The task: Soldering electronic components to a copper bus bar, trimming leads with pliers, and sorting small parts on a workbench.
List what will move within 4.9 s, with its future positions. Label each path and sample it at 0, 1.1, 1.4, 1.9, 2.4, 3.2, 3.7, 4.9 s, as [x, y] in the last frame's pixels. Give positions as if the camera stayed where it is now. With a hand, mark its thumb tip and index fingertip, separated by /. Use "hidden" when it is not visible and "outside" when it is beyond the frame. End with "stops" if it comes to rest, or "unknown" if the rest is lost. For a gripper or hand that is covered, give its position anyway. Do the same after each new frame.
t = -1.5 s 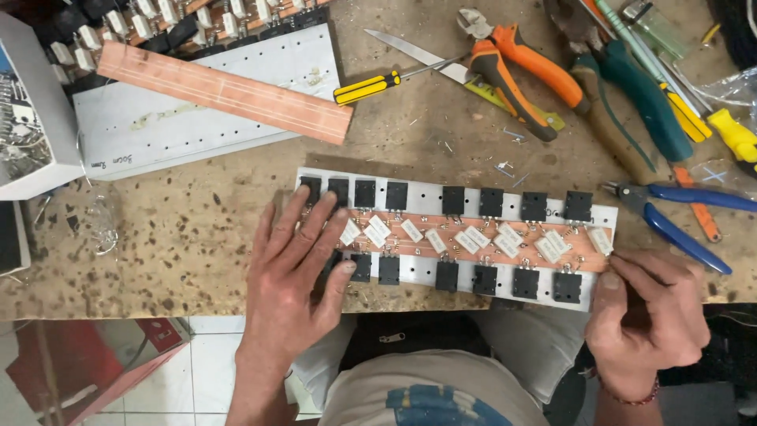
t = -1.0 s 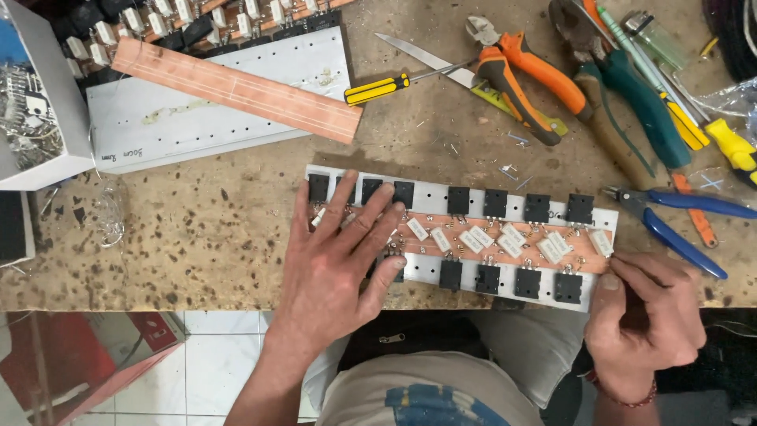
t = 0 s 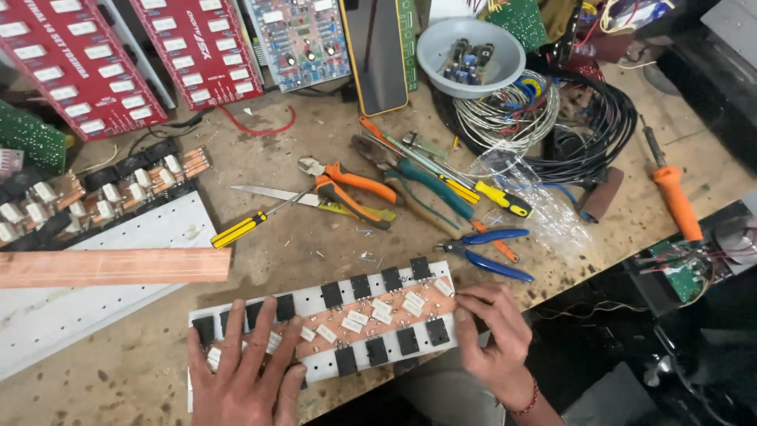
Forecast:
left hand: [300, 364]/[302, 320] [300, 359]/[293, 318] [299, 358]/[298, 319] [294, 360]/[285, 318] [287, 369]/[276, 325] [281, 373]/[271, 329] stops
right hand: [459, 304]/[455, 301] [462, 308]/[457, 299] [466, 308]/[452, 299] [433, 375]/[430, 338] [418, 386]/[425, 344] [392, 387]/[384, 352] [368, 402]/[356, 367] [354, 392]/[347, 356]

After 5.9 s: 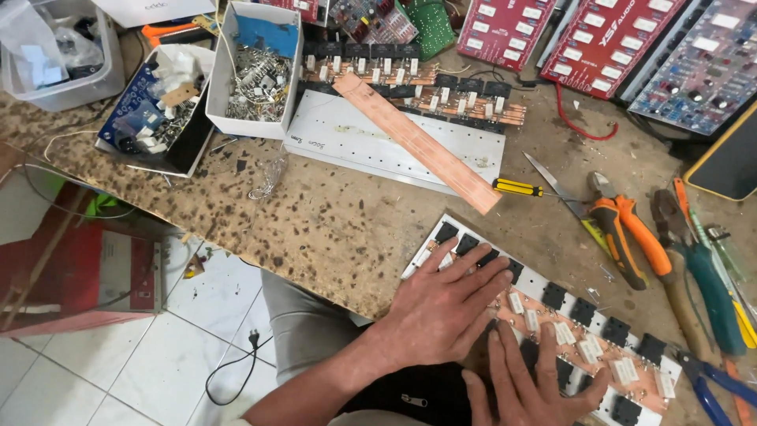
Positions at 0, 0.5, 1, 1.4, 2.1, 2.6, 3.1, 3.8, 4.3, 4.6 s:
white cardboard box of small metal parts: [254, 71] [254, 71] [254, 71] [254, 71] [257, 73] [245, 30] [446, 213] [373, 228] [344, 227] [366, 231]
flat blue plastic piece: [266, 33] [266, 33] [266, 33] [266, 33] [266, 33] outside [484, 211] [391, 213] [344, 188] [407, 193]
clear pen with pink end: hidden hidden hidden hidden hidden hidden [424, 272] [359, 275] [337, 267] [367, 272]
left hand: [494, 314]/[510, 274] [493, 309]/[507, 267] [476, 307]/[492, 283] [460, 294]/[470, 265] [246, 104]/[270, 131] [221, 105]/[230, 105] [338, 255]/[358, 249] [288, 285]/[289, 282] [287, 284]/[271, 301] [304, 297]/[298, 303]
right hand: [471, 365]/[490, 332] [502, 369]/[498, 316] [467, 375]/[484, 322] [475, 363]/[490, 319] [466, 369]/[484, 320] [459, 373]/[482, 324] [565, 344]/[566, 317] [398, 112]/[414, 153] [349, 230]/[338, 218] [405, 220]/[377, 198]

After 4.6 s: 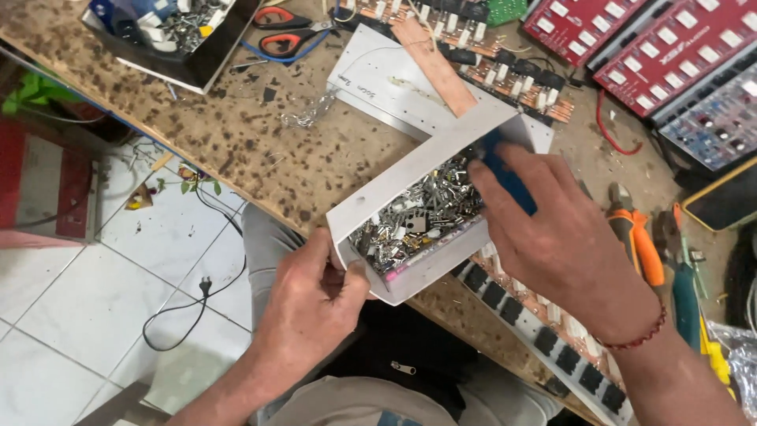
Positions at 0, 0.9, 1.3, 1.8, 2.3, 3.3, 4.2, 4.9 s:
white cardboard box of small metal parts: [426, 204] [398, 210] [374, 202] [397, 215] [400, 218] [385, 212] [403, 221] [381, 198]
flat blue plastic piece: [506, 173] [565, 115] [543, 85] [528, 94] [533, 100] stops
clear pen with pink end: [431, 248] [406, 246] [387, 239] [405, 256] [372, 280] [390, 265] [405, 264] [366, 244]
left hand: [354, 265]/[347, 270] [322, 268]/[326, 267] [310, 256]/[313, 263] [327, 263]/[319, 274] [325, 272]/[320, 277] [326, 259]/[313, 268] [322, 268]/[313, 269] [301, 220]/[270, 157]
right hand: [491, 202]/[476, 173] [595, 131]/[606, 95] [548, 111]/[550, 84] [513, 109]/[510, 112] [391, 278]/[380, 227] [415, 198]/[436, 212] [464, 153]/[467, 146] [454, 161]/[455, 166]

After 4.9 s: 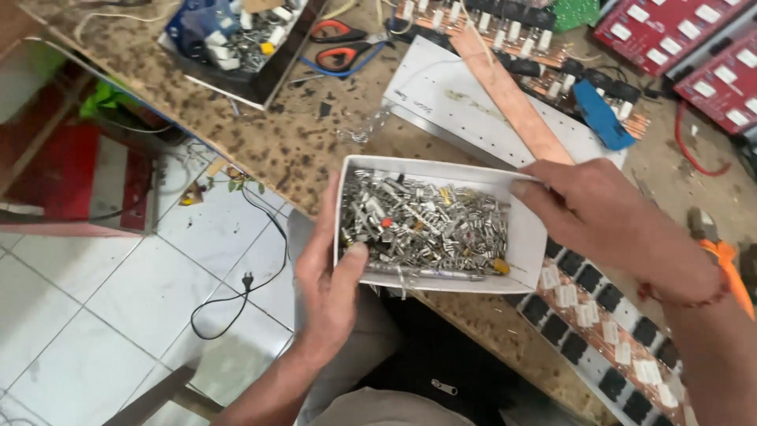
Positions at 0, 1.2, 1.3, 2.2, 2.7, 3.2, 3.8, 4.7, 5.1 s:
white cardboard box of small metal parts: [440, 225] [399, 229] [401, 228] [406, 223] [396, 233] [389, 232] [394, 232] [403, 231] [403, 227]
clear pen with pink end: [423, 272] [372, 271] [373, 268] [382, 248] [406, 214] [394, 215] [360, 190] [371, 200] [357, 212]
left hand: [360, 245]/[331, 179] [313, 257]/[310, 202] [310, 259]/[309, 202] [311, 263]/[309, 208] [314, 270]/[307, 211] [312, 267]/[304, 207] [312, 269]/[306, 212] stops
right hand: [518, 186]/[516, 190] [391, 241]/[387, 241] [358, 257]/[352, 255] [437, 283]/[390, 279] [408, 242]/[391, 232] [414, 242]/[396, 230] [409, 225]/[350, 215] [433, 272]/[372, 231] [418, 271]/[372, 276]

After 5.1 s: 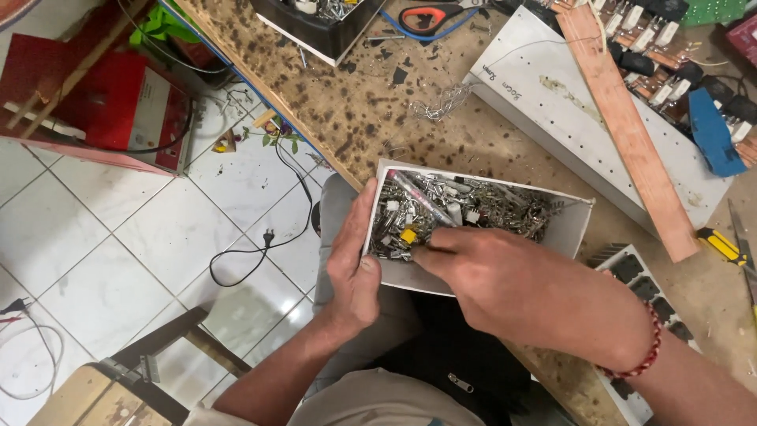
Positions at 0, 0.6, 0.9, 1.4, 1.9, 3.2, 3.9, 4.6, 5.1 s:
clear pen with pink end: [426, 201] [446, 200] [433, 190] [448, 203] [447, 187] [449, 194] [450, 194] [431, 214] [431, 213]
left hand: [370, 255]/[369, 193] [371, 253]/[367, 190] [373, 256]/[369, 189] [373, 257]/[370, 190] [372, 254]/[367, 187] [374, 240]/[367, 182] stops
right hand: [479, 276]/[426, 271] [526, 295]/[509, 296] [533, 251]/[457, 216] [531, 296]/[468, 263] [551, 263]/[496, 237] [557, 220]/[584, 248] [543, 235]/[547, 256] [548, 247]/[510, 229] [575, 227]/[532, 231]

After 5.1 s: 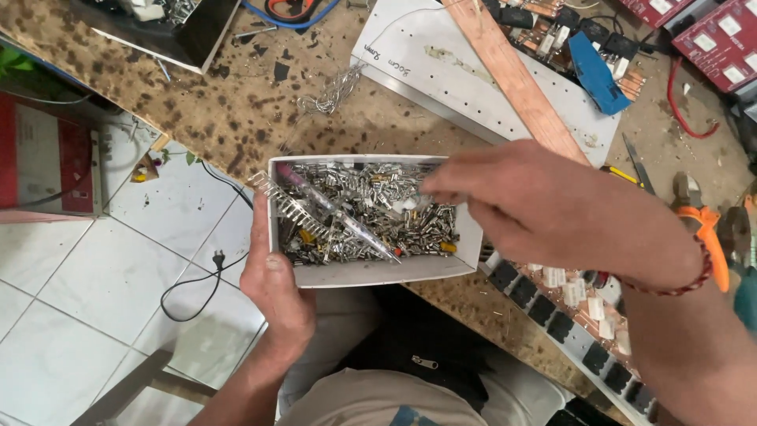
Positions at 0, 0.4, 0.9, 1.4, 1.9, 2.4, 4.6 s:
white cardboard box of small metal parts: [374, 220] [374, 221] [374, 222] [380, 227] [379, 224] [344, 186] [483, 62]
clear pen with pink end: [337, 213] [337, 213] [335, 215] [342, 220] [339, 217] [308, 201] hidden
left hand: [271, 259]/[260, 201] [269, 259]/[260, 200] [269, 261]/[256, 197] [269, 266]/[263, 207] [269, 268]/[262, 202] [211, 243]/[248, 209] [487, 286]/[499, 248]
right hand: [472, 199]/[434, 211] [464, 189]/[384, 192] [444, 278]/[375, 219] [476, 295]/[424, 267] [483, 222]/[428, 189] [518, 315]/[468, 281] outside

